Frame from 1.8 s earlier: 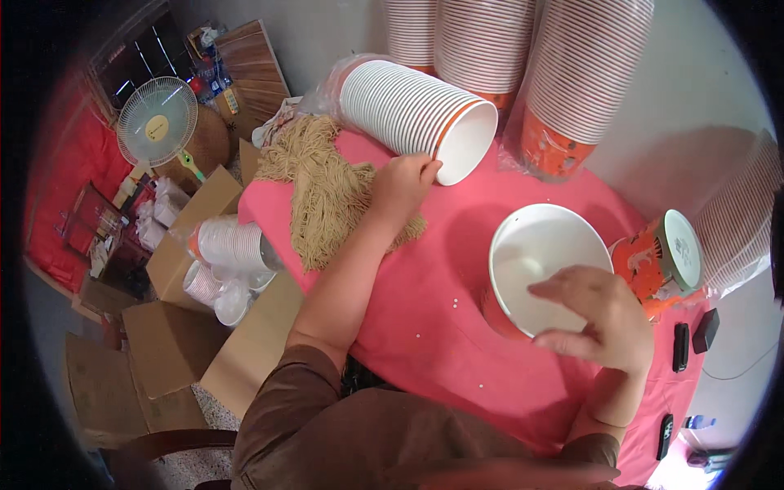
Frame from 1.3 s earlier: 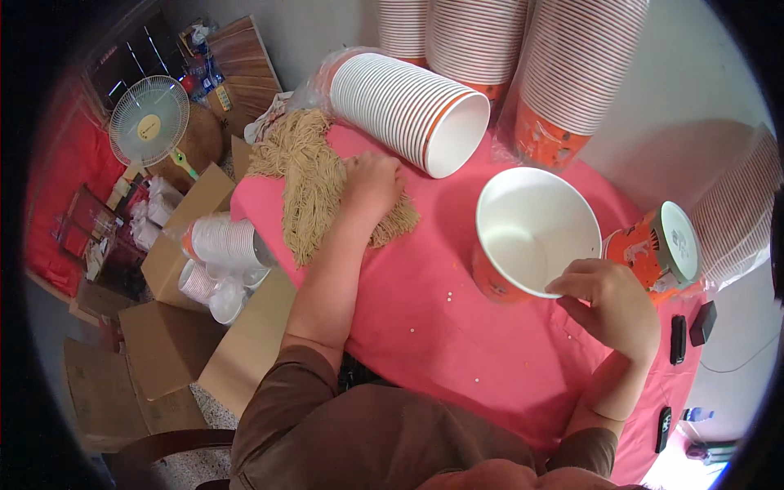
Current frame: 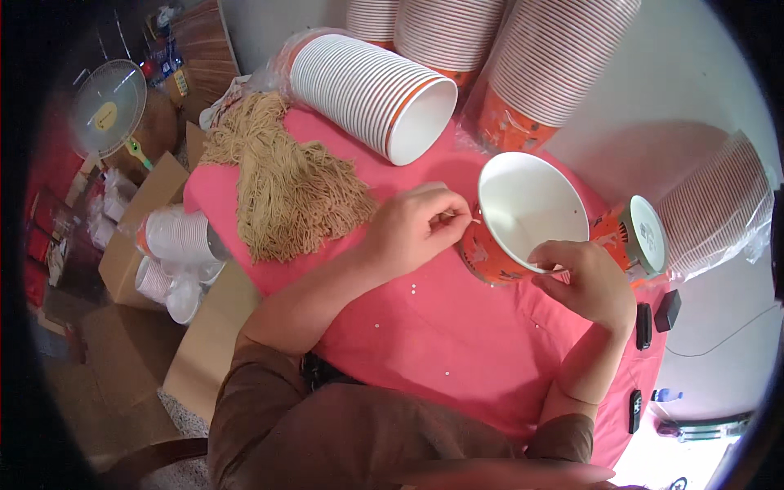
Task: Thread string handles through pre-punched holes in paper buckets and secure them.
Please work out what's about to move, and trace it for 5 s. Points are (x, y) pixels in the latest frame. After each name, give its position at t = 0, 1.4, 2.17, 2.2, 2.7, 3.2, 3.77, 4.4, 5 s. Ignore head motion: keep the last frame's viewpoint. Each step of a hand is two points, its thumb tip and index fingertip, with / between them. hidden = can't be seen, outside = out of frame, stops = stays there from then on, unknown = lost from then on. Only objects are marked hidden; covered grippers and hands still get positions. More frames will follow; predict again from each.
orange paper bucket with white interior: (521, 222) (516, 223) (527, 221) (527, 221) (527, 221) (527, 221) (515, 221) (511, 236) (510, 239)
tan piece of string: (474, 220) (483, 211) (560, 210) (565, 210) (516, 232) (459, 206) (478, 215) (484, 241) (492, 251)
left hand: (461, 222)/(460, 213) (471, 214)/(468, 209) (448, 213)/(453, 207) (448, 212)/(455, 208) (449, 221)/(467, 217) (461, 213)/(464, 218) (468, 213)/(480, 209) (482, 231)/(499, 225) (483, 224)/(499, 232)
right hand: (542, 280)/(539, 266) (493, 214)/(491, 207) (675, 211)/(670, 207) (687, 214)/(682, 208) (712, 239)/(686, 243) (512, 234)/(504, 212) (508, 214)/(506, 216) (515, 253)/(512, 252) (507, 262)/(502, 260)

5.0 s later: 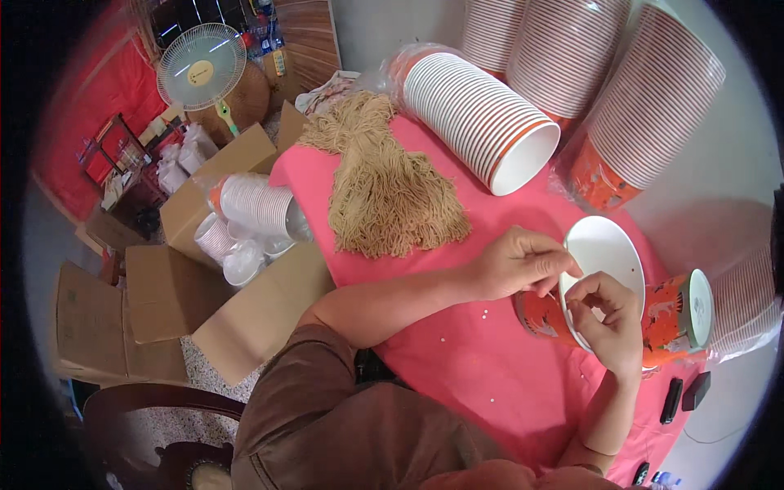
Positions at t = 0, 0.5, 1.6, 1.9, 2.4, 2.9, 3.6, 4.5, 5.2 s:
orange paper bucket with white interior: (584, 284) (594, 275) (601, 278) stops
tan piece of string: (566, 292) (553, 284) (560, 280) (559, 281) (573, 277) (561, 279) stops
left hand: (566, 265)/(576, 276) (552, 252)/(563, 253) (549, 281)/(554, 286) (551, 284)/(553, 287) (546, 270)/(550, 266) (549, 272)/(553, 272) (547, 285)/(551, 280) (548, 278)/(552, 272) (548, 260)/(552, 270)
right hand: (576, 305)/(573, 302) (579, 286)/(578, 282) (574, 288)/(575, 273) (566, 288)/(569, 275) (597, 280)/(603, 277) (574, 282)/(579, 278) (570, 286)/(577, 284) (561, 289)/(571, 281) (565, 288)/(570, 273)

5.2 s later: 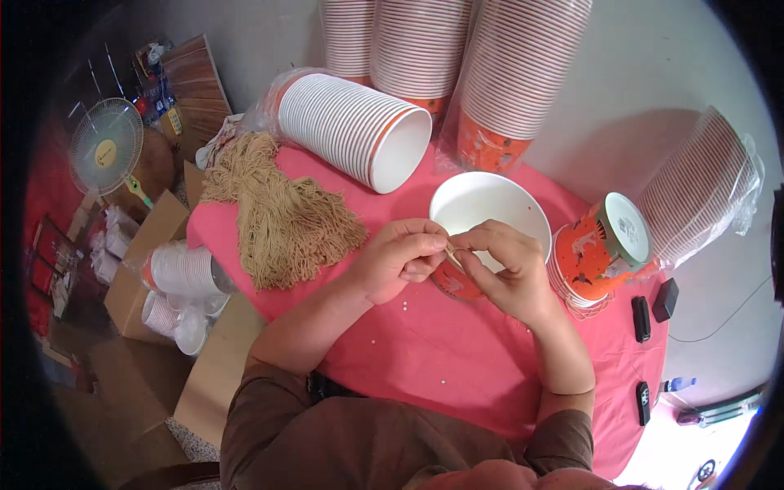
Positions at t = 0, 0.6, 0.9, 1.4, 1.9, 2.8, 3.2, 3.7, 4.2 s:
orange paper bucket with white interior: (486, 235) (486, 235) (486, 235) (486, 235) (486, 235) (486, 235) (486, 235) (482, 216) (464, 218)
tan piece of string: (452, 255) (458, 244) (459, 239) (470, 234) (460, 246) (509, 220) (513, 220) (504, 204) (522, 215)
left hand: (437, 239)/(445, 246) (442, 243)/(452, 244) (440, 239)/(447, 237) (445, 243)/(447, 244) (449, 255)/(453, 243) (440, 248)/(436, 246) (455, 285)/(464, 270) (396, 190)/(394, 175) (420, 212)/(419, 202)
right hand: (462, 259)/(458, 244) (466, 251)/(467, 241) (474, 246)/(477, 237) (489, 237)/(492, 228) (469, 266)/(468, 244) (552, 212)/(558, 202) (552, 214)/(554, 205) (526, 232)/(522, 225) (543, 237)/(537, 228)

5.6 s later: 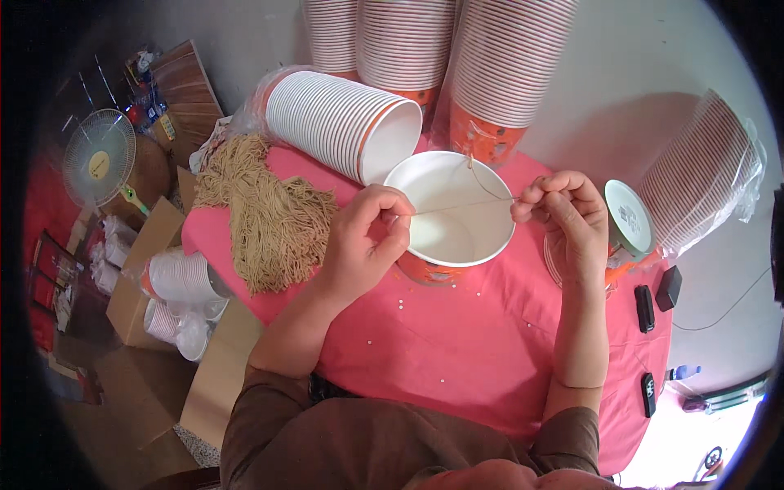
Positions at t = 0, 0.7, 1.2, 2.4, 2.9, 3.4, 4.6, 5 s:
orange paper bucket with white interior: (447, 218) (447, 218) (447, 218) (447, 218) (447, 218) (465, 210) (489, 210) (485, 212)
tan piece of string: (484, 202) (467, 220) (464, 230) (442, 212) (444, 222) (464, 204) (509, 206) (497, 204)
left hand: (410, 217)/(405, 213) (449, 265)/(451, 257) (441, 249)/(435, 240) (443, 260)/(444, 253) (423, 243)/(425, 231) (419, 257)/(427, 247) (434, 264)/(436, 252) (434, 242)/(433, 228)
right hand: (554, 193)/(546, 185) (464, 276)/(453, 248) (476, 258)/(476, 249) (463, 276)/(456, 242) (479, 246)/(480, 240) (474, 255)/(476, 247) (467, 271)/(463, 264) (469, 271)/(459, 254)

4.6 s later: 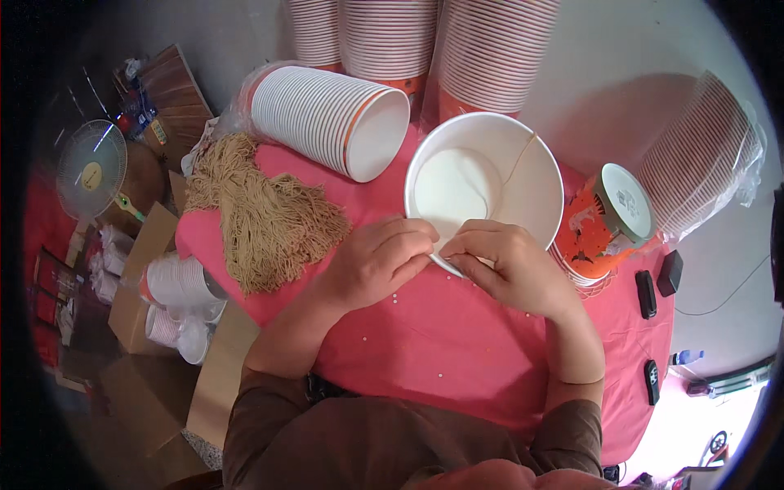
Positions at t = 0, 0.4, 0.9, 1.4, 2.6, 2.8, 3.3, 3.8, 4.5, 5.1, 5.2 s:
orange paper bucket with white interior: (481, 198) (477, 201) (481, 201) (472, 214) stops
tan piece of string: (502, 194) (489, 192) (489, 197) (456, 244) (463, 228) (461, 238) (454, 236) (472, 224) (450, 236) (443, 244) (444, 243)
left hand: (426, 257)/(427, 245) (425, 234)/(423, 220) (438, 246)/(432, 236) (376, 190)/(380, 193) (449, 252)/(448, 245) (450, 256)/(447, 252) (437, 243)/(441, 241) (437, 243)/(445, 242) (436, 244)/(444, 240) (443, 252)/(439, 250) (441, 252)/(437, 249)
right hand: (460, 264)/(456, 256) (463, 263)/(452, 245) (461, 254)/(453, 239) (478, 241)/(470, 228) (459, 237)/(452, 228) (457, 223)/(455, 211) (464, 250)/(463, 236) (494, 228)/(496, 222) (460, 242)/(463, 234) (454, 245)/(460, 242) (455, 244)/(460, 242)

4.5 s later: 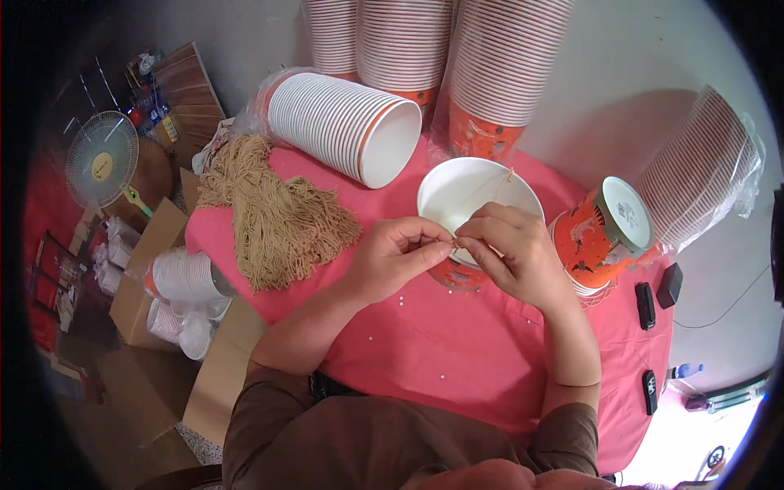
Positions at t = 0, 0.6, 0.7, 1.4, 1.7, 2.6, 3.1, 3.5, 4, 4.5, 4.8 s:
left hand: (443, 247)/(451, 244) (449, 255)/(446, 253) (447, 255)/(444, 252) (450, 252)/(454, 247) (446, 251)/(445, 249) (430, 232)/(435, 241) (430, 233)/(434, 243) (430, 240)/(438, 246) (434, 241)/(442, 239) (441, 245)/(444, 246) (437, 241)/(442, 233)
right hand: (465, 245)/(469, 238) (460, 249)/(466, 246) (461, 247)/(466, 245) (460, 244)/(474, 274) (456, 244)/(471, 259) (452, 252)/(449, 232) (452, 252)/(449, 237) (454, 253)/(452, 241) (466, 244)/(471, 240) (483, 233)/(488, 226) (475, 250)/(482, 239)

